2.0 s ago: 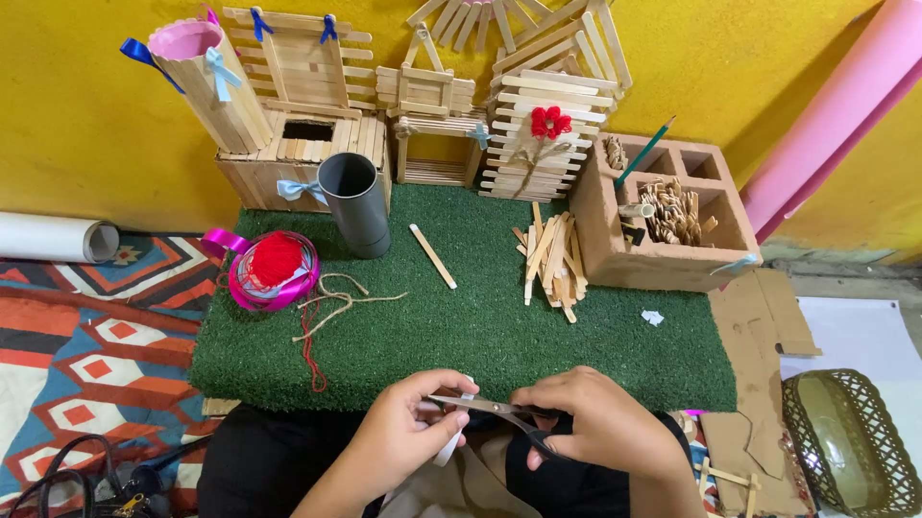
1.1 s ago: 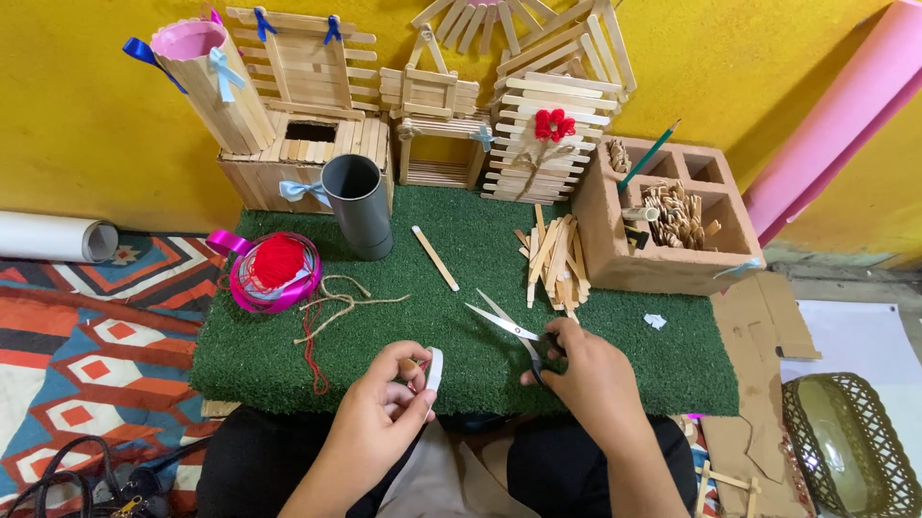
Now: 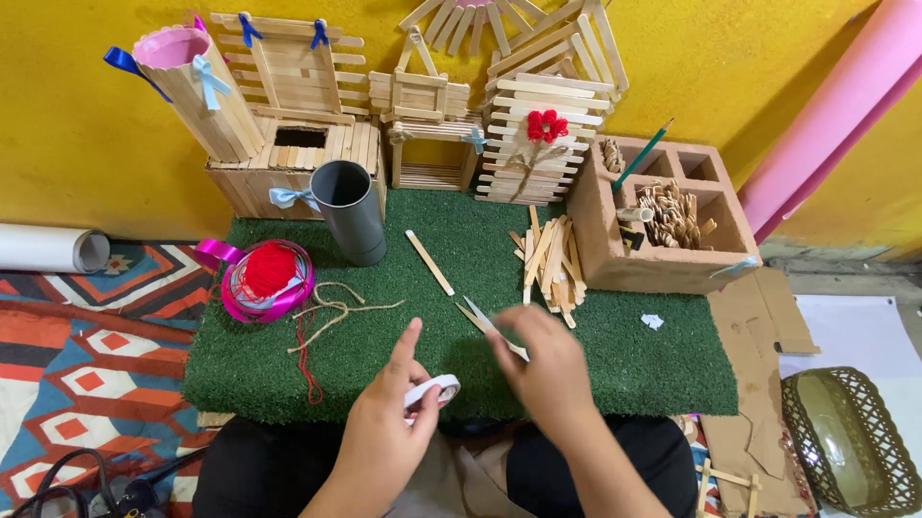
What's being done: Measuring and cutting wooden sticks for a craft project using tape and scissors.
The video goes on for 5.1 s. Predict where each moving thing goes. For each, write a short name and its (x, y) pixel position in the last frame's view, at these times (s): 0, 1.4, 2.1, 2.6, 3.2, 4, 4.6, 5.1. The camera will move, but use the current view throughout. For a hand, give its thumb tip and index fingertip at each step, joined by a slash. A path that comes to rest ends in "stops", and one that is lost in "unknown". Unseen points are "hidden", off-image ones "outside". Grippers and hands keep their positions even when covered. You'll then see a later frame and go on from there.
white tape roll: (432, 391) (378, 338) stops
wooden craft stick: hidden (449, 366) (428, 391) (432, 366) (446, 355) (447, 353) (449, 356) (446, 369)
left hand: (435, 396)/(415, 322) (477, 394)/(478, 390) (472, 396)/(468, 389) (467, 387)/(468, 379) (470, 383)/(466, 389) (472, 386)/(470, 387) (472, 387)/(468, 391) (472, 395)/(473, 396)
right hand: (495, 337)/(498, 323) (483, 401)/(515, 358) (506, 377)/(532, 368) (493, 391)/(515, 365) (499, 398)/(496, 397) (492, 402)/(490, 401) (490, 400)/(487, 396) (491, 403)/(498, 404)

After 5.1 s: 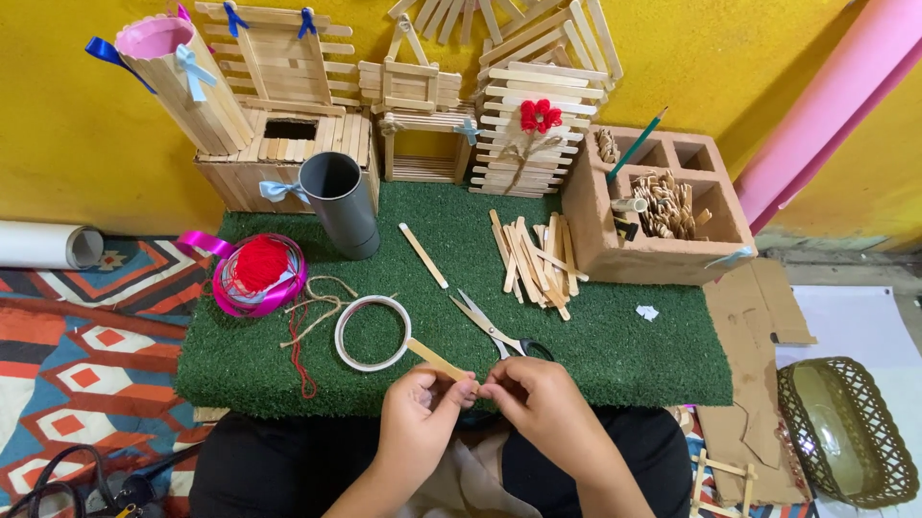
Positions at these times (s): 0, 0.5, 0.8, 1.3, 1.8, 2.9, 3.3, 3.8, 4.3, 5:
wooden craft stick: (441, 363) (427, 354) (428, 364) (429, 352) (465, 365) (452, 388) (458, 392) (471, 401) stops
left hand: (467, 388)/(468, 389) (458, 378)/(459, 373) (462, 386)/(456, 377) (452, 381)/(456, 376) (468, 399)/(467, 404) (464, 402)/(459, 369) (462, 409)/(478, 396) (468, 411)/(485, 418) (469, 416)/(488, 413) (466, 410)/(485, 406)
right hand: (486, 395)/(493, 397) (476, 399)/(482, 387) (480, 389)/(482, 388) (656, 316)/(662, 310) (657, 320)/(665, 303) (477, 357)/(478, 361) (462, 400)/(473, 361) (481, 383)/(481, 383) (497, 384)/(492, 379) (501, 366)/(483, 372)

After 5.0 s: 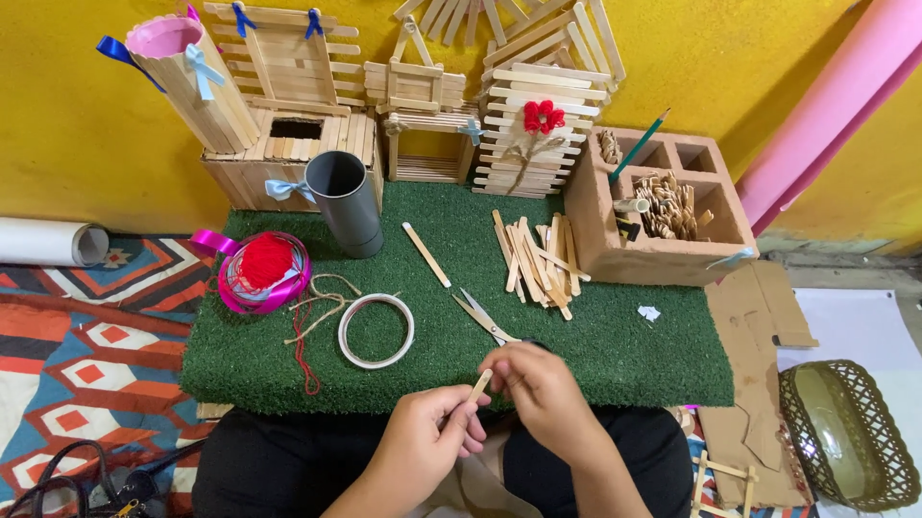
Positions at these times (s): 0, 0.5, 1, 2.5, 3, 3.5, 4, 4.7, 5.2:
white tape roll: (376, 331) (376, 331) (376, 331) (376, 331) (376, 331) (378, 328) (374, 315) (389, 336) (419, 352)
wooden craft stick: (473, 399) (476, 399) (481, 407) (455, 390) (462, 357) stops
left hand: (469, 412)/(488, 408) (469, 416)/(484, 413) (469, 425)/(483, 434) (465, 382)/(465, 375) (469, 352)/(450, 327) (405, 362)/(406, 326) (384, 347)/(390, 323) (400, 360)/(388, 319) (420, 358)/(419, 333)
right hand: (505, 369)/(486, 375) (496, 386)/(494, 385) (491, 396)/(495, 390) (646, 324)/(649, 326) (664, 319)/(669, 325) (664, 323)/(663, 312) (667, 329)/(662, 313) (667, 324)/(668, 309) (517, 386)/(518, 353)

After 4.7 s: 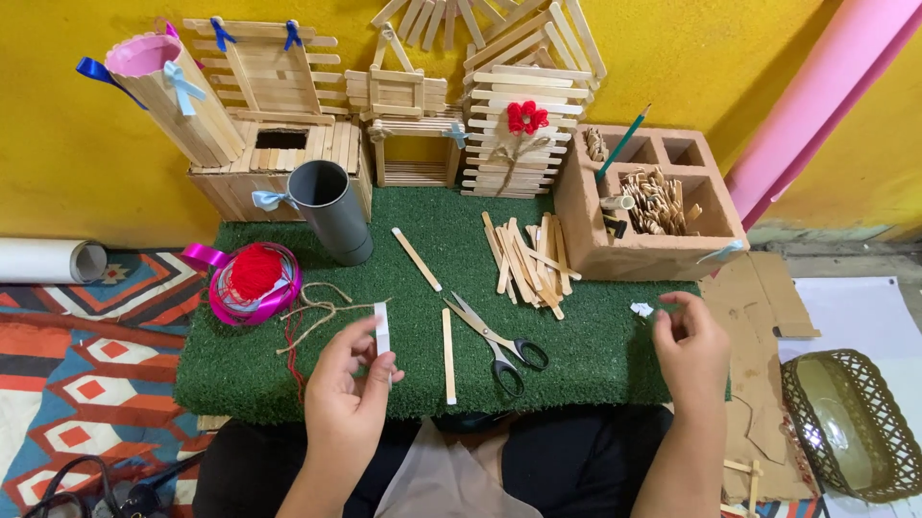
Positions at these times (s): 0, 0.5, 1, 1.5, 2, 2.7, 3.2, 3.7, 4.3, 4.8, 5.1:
black-handled scissors: (487, 332) (488, 332) (517, 351) (475, 377) (465, 388) (506, 325) (481, 318) stops
white tape roll: (379, 338) (411, 353) (414, 366) (431, 374) (440, 390) (409, 376) (418, 365) (418, 361) (379, 333) stops
wooden craft stick: (448, 357) (448, 357) (448, 357) (448, 357) (448, 357) (448, 357) (448, 357) (448, 357) (441, 340) (430, 359) (449, 397)
left hand: (394, 361)/(380, 321) (414, 359)/(412, 335) (420, 371)/(420, 334) (432, 398)/(442, 350) (440, 411)/(453, 369) (416, 395)/(414, 350) (428, 393)/(433, 356) (438, 407)/(434, 332) (435, 366)/(422, 332) (432, 358)/(432, 334) (453, 387)/(453, 354)
right hand: (662, 319)/(663, 303) (513, 385)/(512, 352) (562, 393)/(535, 354) (501, 436)/(498, 373) (510, 441)/(494, 385) (541, 368)/(540, 321) (507, 355)/(502, 332) (462, 374)/(460, 364) (459, 367)/(471, 345) (445, 396)/(463, 370) (471, 359)/(471, 359)

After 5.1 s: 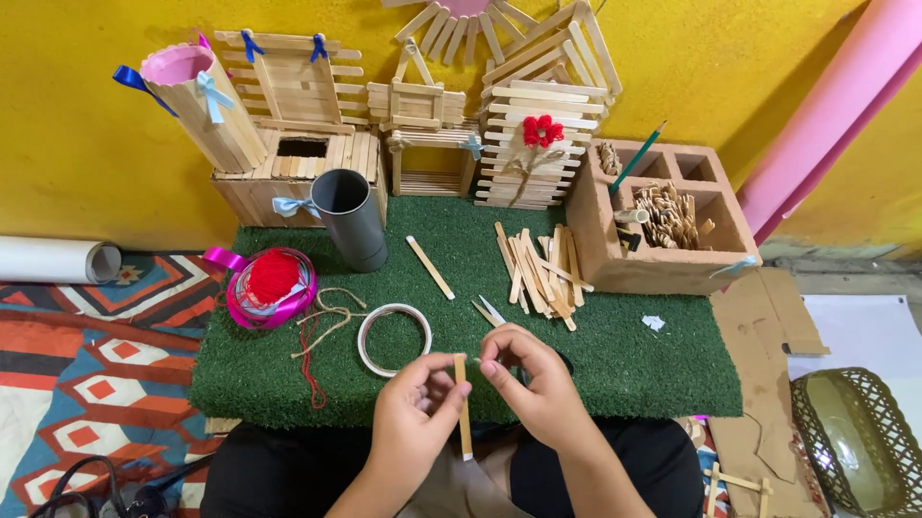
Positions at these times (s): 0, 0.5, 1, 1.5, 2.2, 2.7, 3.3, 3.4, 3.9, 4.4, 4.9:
black-handled scissors: (496, 318) (496, 318) (496, 318) (496, 318) (496, 318) (496, 318) (496, 318) (511, 340) (530, 371) (508, 390) (489, 406)
white tape roll: (393, 340) (393, 340) (393, 340) (393, 340) (393, 340) (398, 333) (431, 373) (430, 376) (424, 379) (435, 388) (446, 401)
wooden craft stick: (462, 406) (464, 422) (466, 409) (461, 471) (448, 288) (432, 282) stops
left hand: (465, 395)/(466, 362) (473, 410)/(477, 393) (470, 409)/(481, 391) (478, 436)/(481, 448) (439, 380)/(425, 327) (412, 374)/(423, 331) (442, 406)/(456, 369) (442, 400)/(446, 358) (429, 391)/(437, 342) (440, 391)/(450, 369) (451, 408)/(465, 377)
right hand: (485, 368)/(485, 368) (484, 376)/(482, 378) (482, 377)/(500, 353) (478, 418)/(478, 425) (457, 324)/(460, 313) (441, 329)/(444, 326) (485, 352)/(505, 330) (534, 365)/(543, 349) (583, 405)/(554, 375) (522, 475)/(525, 381) (513, 474)/(516, 405)

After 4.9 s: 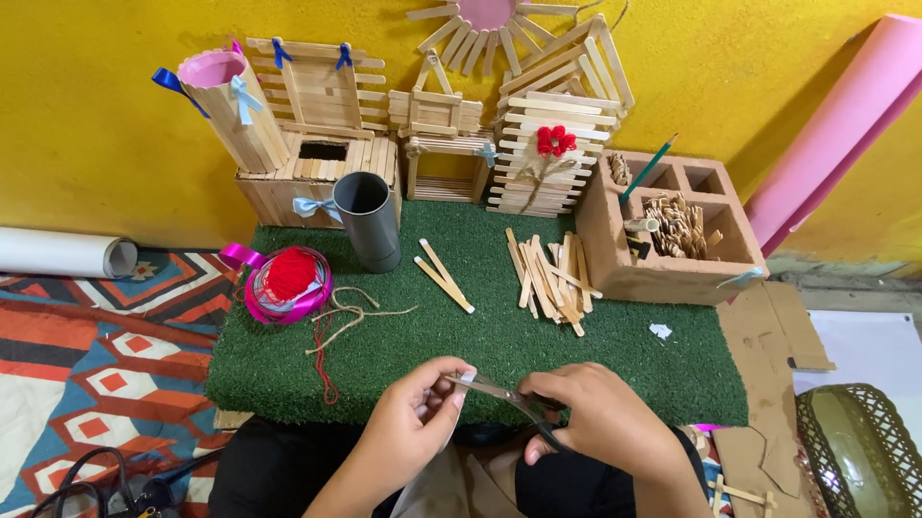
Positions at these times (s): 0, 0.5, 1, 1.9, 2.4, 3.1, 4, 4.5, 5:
black-handled scissors: (510, 396) (510, 399) (511, 408) (496, 402) (511, 373) (502, 378) (495, 386) (517, 365) (513, 363)
white tape roll: (457, 399) (461, 411) (464, 412) (444, 412) (434, 397) (377, 340) stops
left hand: (461, 406)/(475, 377) (463, 416)/(481, 386) (464, 429)/(481, 386) (436, 438)/(469, 398) (431, 423)/(452, 369) (447, 387)/(467, 366) (439, 389)/(455, 384) (420, 371)/(420, 358) (474, 427)/(485, 398)
right hand: (521, 472)/(524, 406) (523, 472)/(522, 409) (532, 472)/(532, 421) (534, 448)/(515, 389) (530, 440)/(526, 366) (519, 430)/(520, 363) (521, 415)/(511, 369) (550, 411)/(548, 354) (499, 405)/(499, 395)

